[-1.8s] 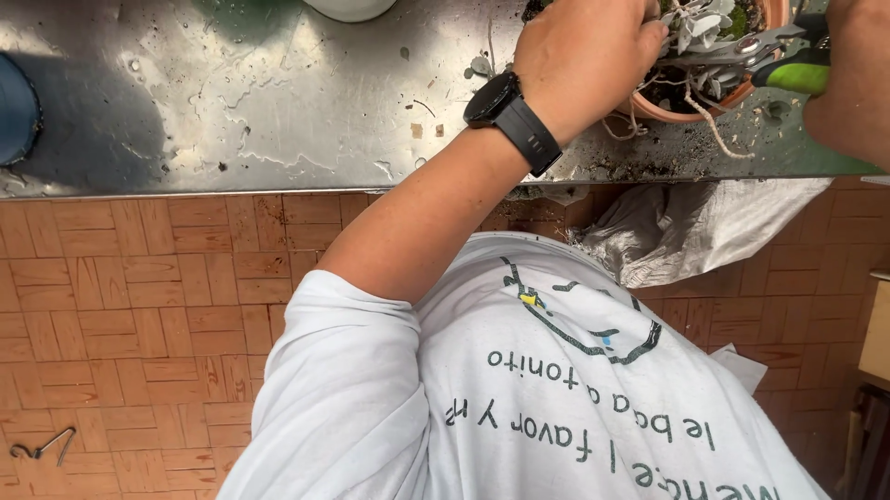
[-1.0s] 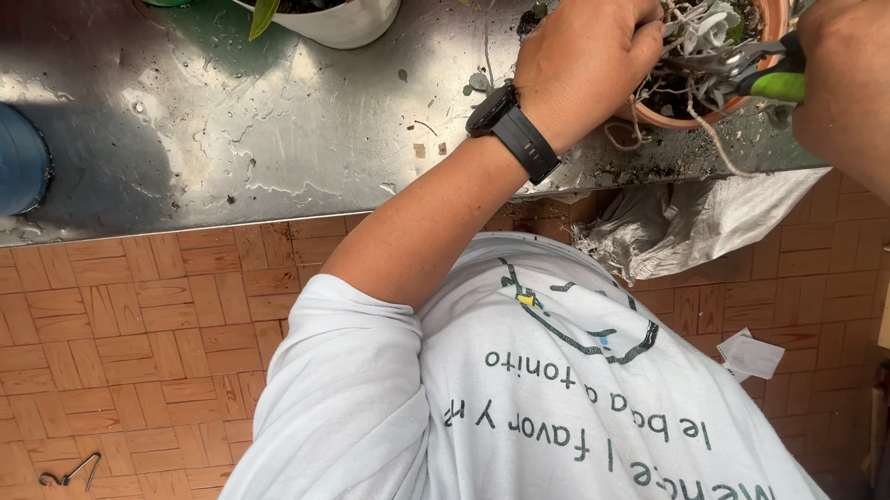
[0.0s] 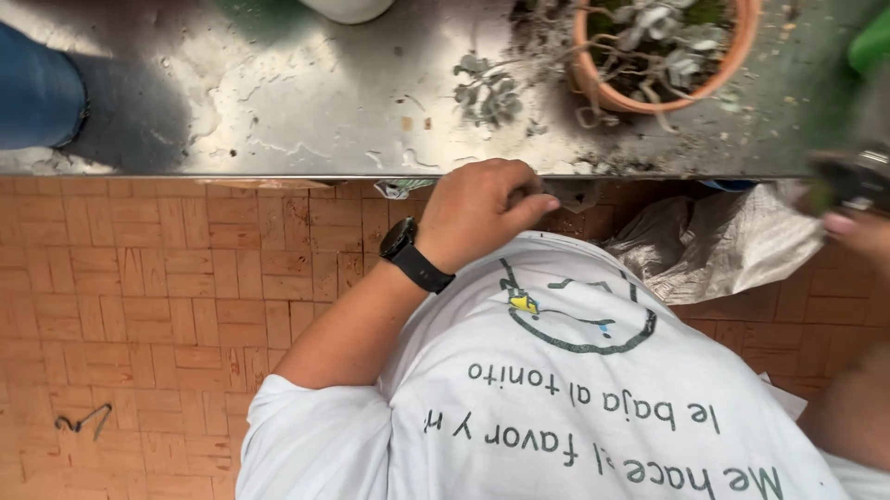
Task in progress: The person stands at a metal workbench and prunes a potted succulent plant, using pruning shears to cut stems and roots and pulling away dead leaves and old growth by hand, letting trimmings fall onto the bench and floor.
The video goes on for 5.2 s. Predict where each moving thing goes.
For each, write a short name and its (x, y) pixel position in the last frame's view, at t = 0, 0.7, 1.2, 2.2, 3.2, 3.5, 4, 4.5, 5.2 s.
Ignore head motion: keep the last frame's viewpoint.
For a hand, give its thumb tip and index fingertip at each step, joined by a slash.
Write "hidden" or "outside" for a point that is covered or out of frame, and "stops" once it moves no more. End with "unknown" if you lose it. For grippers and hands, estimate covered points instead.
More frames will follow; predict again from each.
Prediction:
green and black pruning shears: (855, 169) (709, 100) (735, 105) (735, 98) (729, 128) (766, 107) (796, 141) (778, 210) (733, 190)
left hand: (550, 205)/(527, 203) (656, 210)/(630, 199) (675, 211)/(643, 202) (708, 213)/(695, 122) (571, 173)/(579, 110) (494, 147)/(494, 106) (486, 80)/(484, 54) (542, 68)/(539, 38) (589, 110)/(591, 45)
right hand: (836, 216)/(833, 183) (695, 158)/(681, 148) (699, 195)/(652, 128) (743, 210)/(662, 112) (721, 235)/(666, 140) (708, 191)/(698, 154) (751, 239)/(730, 125) (731, 255)/(768, 168) (687, 235)/(740, 160)

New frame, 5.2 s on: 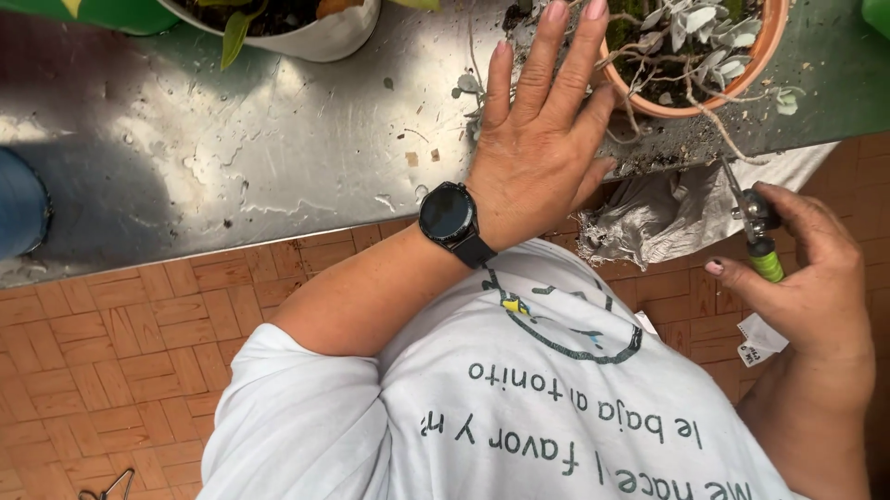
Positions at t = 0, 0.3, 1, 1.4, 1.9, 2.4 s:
green and black pruning shears: (754, 219) (757, 220) (765, 235) (762, 236) (770, 258) (813, 162)
left hand: (602, 158)/(600, 98) (646, 129)/(638, 114) (621, 91)/(629, 84) (599, 115)/(589, 131) (548, 61)/(548, 38) (558, 109)/(577, 91)
right hand: (709, 265)/(759, 189) (713, 267)/(764, 192) (717, 277)/(773, 206) (714, 281)/(771, 210) (726, 298)/(775, 233) (786, 206)/(750, 143)

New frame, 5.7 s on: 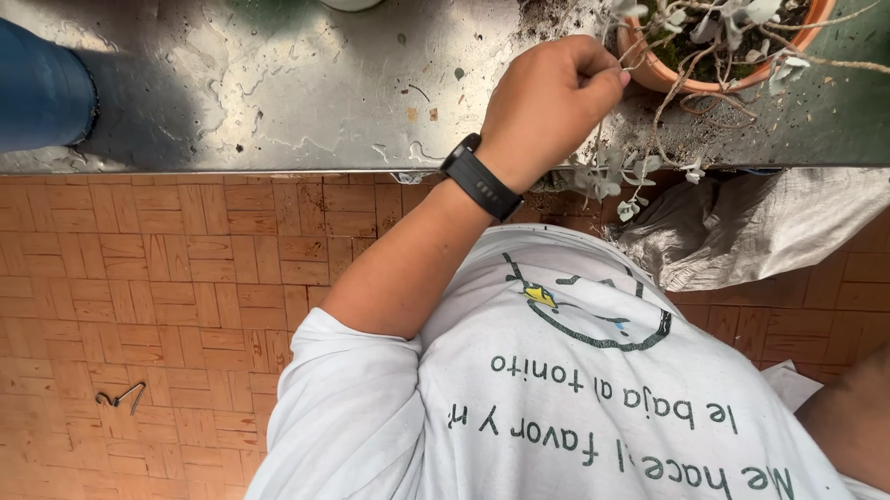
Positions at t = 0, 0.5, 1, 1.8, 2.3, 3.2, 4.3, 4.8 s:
green and black pruning shears: hidden (811, 187) (735, 126) (733, 131) (829, 193) (841, 164) (832, 127) (838, 133)
short curved dry stem piece: (633, 60) (648, 71) (653, 74) (668, 82) (523, 82) (333, 81) stops
left hand: (623, 77)/(611, 87) (635, 86)/(627, 98) (642, 79)/(629, 98) (649, 92)/(636, 104) (456, 86)/(449, 82) (575, 75)/(578, 64) (516, 88)/(497, 85) (456, 63)/(444, 54)

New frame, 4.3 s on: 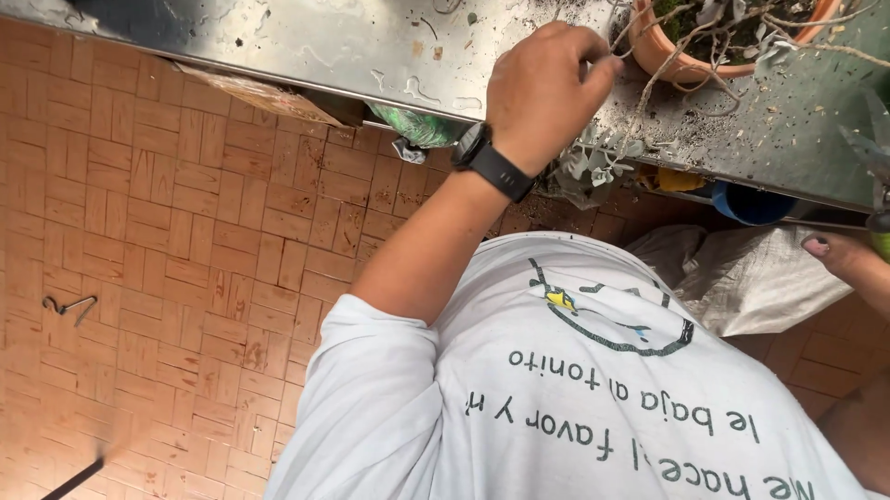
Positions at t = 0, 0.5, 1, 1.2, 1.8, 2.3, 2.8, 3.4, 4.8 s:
green and black pruning shears: (879, 187) (881, 194) (876, 203) (876, 203) (874, 198) (870, 195) (873, 201) hidden (799, 109)
left hand: (618, 70)/(597, 63) (581, 24)/(577, 8) (611, 64)/(622, 44) (646, 51)/(640, 22) (620, 92)/(601, 93) (683, 72)/(684, 72) (643, 123)/(661, 111) (626, 124)/(651, 108) (689, 112)/(701, 94)

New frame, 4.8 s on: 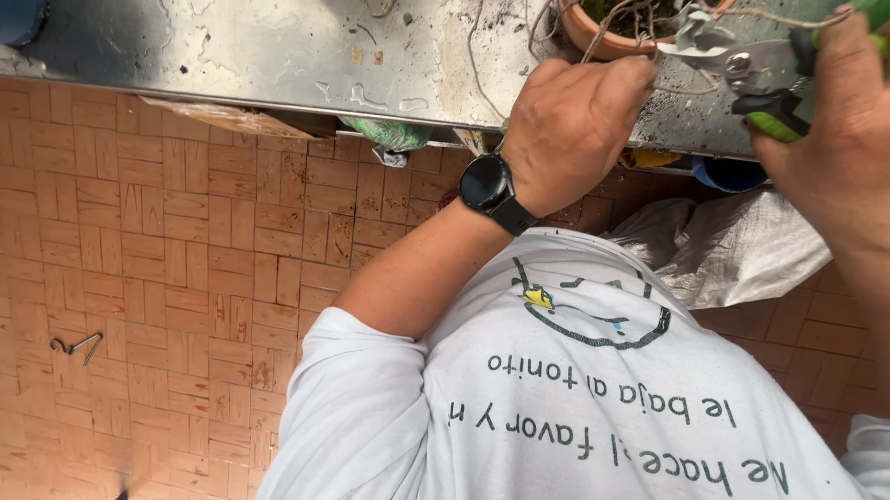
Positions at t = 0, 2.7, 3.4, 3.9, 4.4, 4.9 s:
green and black pruning shears: (754, 72) hidden (851, 207) (853, 198) (830, 196) (796, 178)
long curled dry stem piece: (654, 56) (455, 5) outside stops
left hand: (638, 90)/(646, 71) (451, 48)/(441, 14) (684, 95)/(716, 58) (689, 84)/(670, 76) (650, 70)/(648, 58) (675, 75)/(697, 48)

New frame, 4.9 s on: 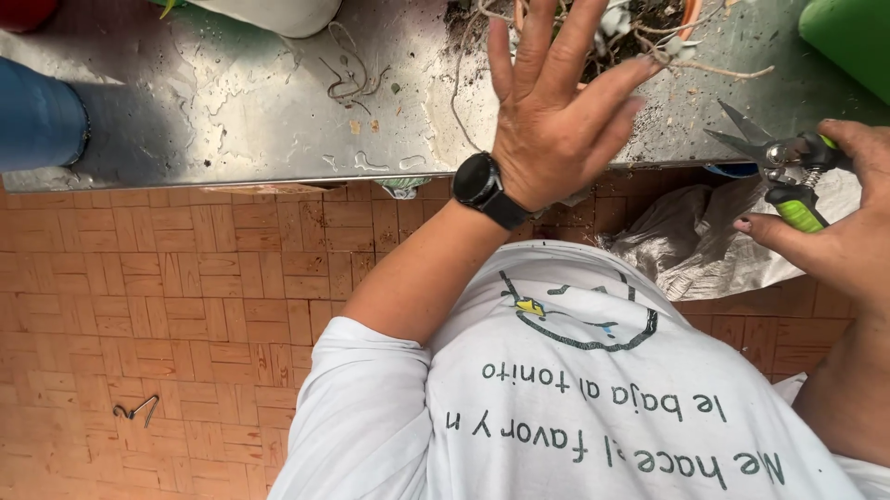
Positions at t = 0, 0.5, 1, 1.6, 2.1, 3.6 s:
green and black pruning shears: (786, 161) (809, 131) (718, 33) (701, 25) (698, 25) (712, 27)
left hand: (629, 90)/(645, 64) (628, 15)/(616, 7) outside/(596, 1) stops
right hand: (744, 221)/(829, 149) (759, 196)/(856, 120) (734, 88)/(782, 19) (736, 80)/(772, 22) (731, 82)/(763, 22) (727, 82)/(766, 20)

